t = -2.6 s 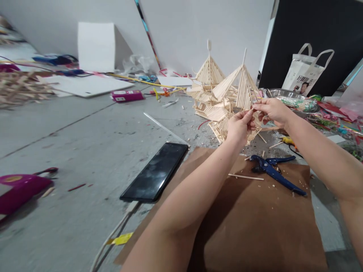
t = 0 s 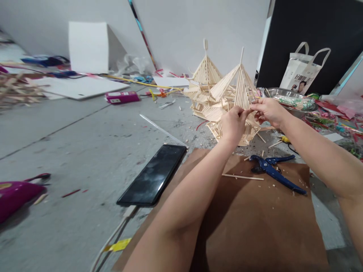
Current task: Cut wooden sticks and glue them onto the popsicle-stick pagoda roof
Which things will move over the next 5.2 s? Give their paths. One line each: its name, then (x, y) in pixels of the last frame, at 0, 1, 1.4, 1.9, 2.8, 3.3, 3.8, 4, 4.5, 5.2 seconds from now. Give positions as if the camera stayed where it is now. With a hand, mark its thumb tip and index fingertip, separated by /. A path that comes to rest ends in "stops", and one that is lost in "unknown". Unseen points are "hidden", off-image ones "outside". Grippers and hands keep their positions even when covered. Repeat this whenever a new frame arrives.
yellow hot glue gun: (285, 139) (285, 139) (285, 139) (299, 146) (308, 102) (282, 114) (277, 113) stops
thin wooden stick: (247, 94) (250, 95) (251, 106) (256, 121) hidden hidden hidden hidden hidden hidden
left hand: (185, 114)/(181, 121) (185, 116)/(187, 117) (188, 113)/(184, 117) (195, 124)/(192, 128) (196, 130)/(191, 135) (194, 140)/(190, 143) stops
right hand: (184, 113)/(186, 112) (184, 113)/(186, 112) (212, 118)/(212, 117) (230, 148)/(240, 152) (228, 122)/(226, 118) (208, 125)/(209, 129) (205, 125)/(208, 132) stops

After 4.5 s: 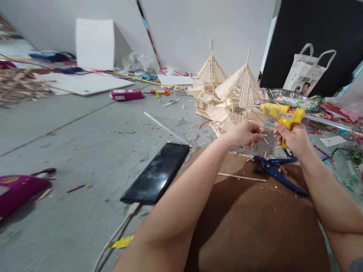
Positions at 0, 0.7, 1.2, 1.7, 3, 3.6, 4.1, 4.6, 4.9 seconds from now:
yellow hot glue gun: (285, 117) (288, 118) (286, 118) (288, 120) (302, 136) (302, 141) hidden hidden hidden
thin wooden stick: hidden hidden hidden hidden (256, 103) (256, 100) (254, 96) stops
left hand: (199, 141)/(195, 144) (198, 141)/(194, 144) (198, 141)/(195, 144) (198, 136)/(191, 139) (191, 119)/(189, 122) (192, 116)/(188, 120) stops
right hand: (207, 128)/(211, 134) (208, 128)/(212, 135) (206, 129)/(210, 134) (207, 130)/(212, 139) (233, 135)/(236, 142) (215, 114)/(215, 118) (190, 110)/(193, 114) (187, 111)/(192, 114) (187, 110)/(192, 114)

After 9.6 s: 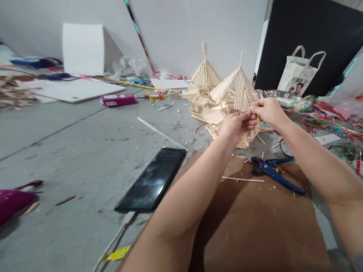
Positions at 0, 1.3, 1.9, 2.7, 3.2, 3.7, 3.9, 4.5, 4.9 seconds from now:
wooden stick pagoda: (235, 106) (235, 106) (235, 106) (235, 106) (235, 106) (235, 106) (235, 106) (252, 116) (249, 118)
left hand: (186, 117)/(189, 120) (186, 117)/(189, 119) (185, 119)/(187, 120) (186, 118)/(188, 119) (185, 122)/(186, 118) (204, 133)/(205, 138) (203, 123)/(203, 131) (143, 130)/(149, 134) (154, 134)/(159, 136)
right hand: (187, 113)/(186, 117) (185, 113)/(187, 117) (187, 112)/(189, 117) (186, 113)/(188, 117) (187, 112)/(190, 116) (208, 120)/(211, 130) (203, 135)/(205, 137) (183, 147)/(185, 139) (181, 151)/(180, 139)

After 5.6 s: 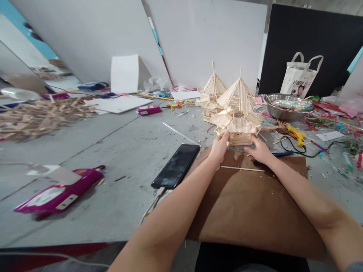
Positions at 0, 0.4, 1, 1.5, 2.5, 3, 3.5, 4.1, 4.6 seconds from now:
left hand: (166, 133)/(168, 139) (166, 133)/(172, 141) (166, 136)/(175, 142) (166, 138)/(173, 141) (167, 139)/(172, 144) (171, 142)/(173, 144) (170, 147)/(171, 143) (178, 154)/(175, 157) (183, 166)/(182, 171)
right hand: (182, 151)/(184, 138) (185, 149)/(188, 138) (185, 150)/(191, 138) (184, 151)/(190, 138) (184, 151)/(191, 138) (184, 152)/(191, 138) (185, 149)/(190, 138) (184, 173)/(181, 174) (195, 154)/(195, 157)

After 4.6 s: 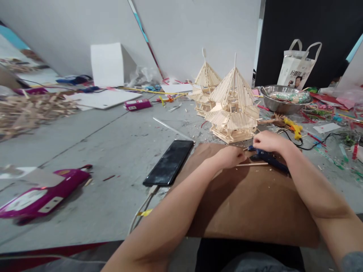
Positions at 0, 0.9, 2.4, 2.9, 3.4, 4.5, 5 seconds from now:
black smartphone: (169, 163) (169, 163) (169, 163) (181, 158) (184, 153) (193, 141) (193, 141)
thin wooden stick: (277, 134) (277, 133) (237, 130) (233, 143) (232, 144) (244, 133) (236, 143)
left hand: (179, 161)/(178, 166) (179, 154)/(178, 153) (174, 134)/(174, 144) (131, 156)/(126, 145) (128, 156)/(120, 145) (184, 147)/(185, 152) (178, 155)/(175, 161)
right hand: (191, 149)/(191, 152) (214, 140)/(216, 143) (175, 142)/(175, 141) (176, 160)/(177, 157) (177, 162)/(176, 160) (183, 154)/(185, 144) (182, 152)/(183, 147)

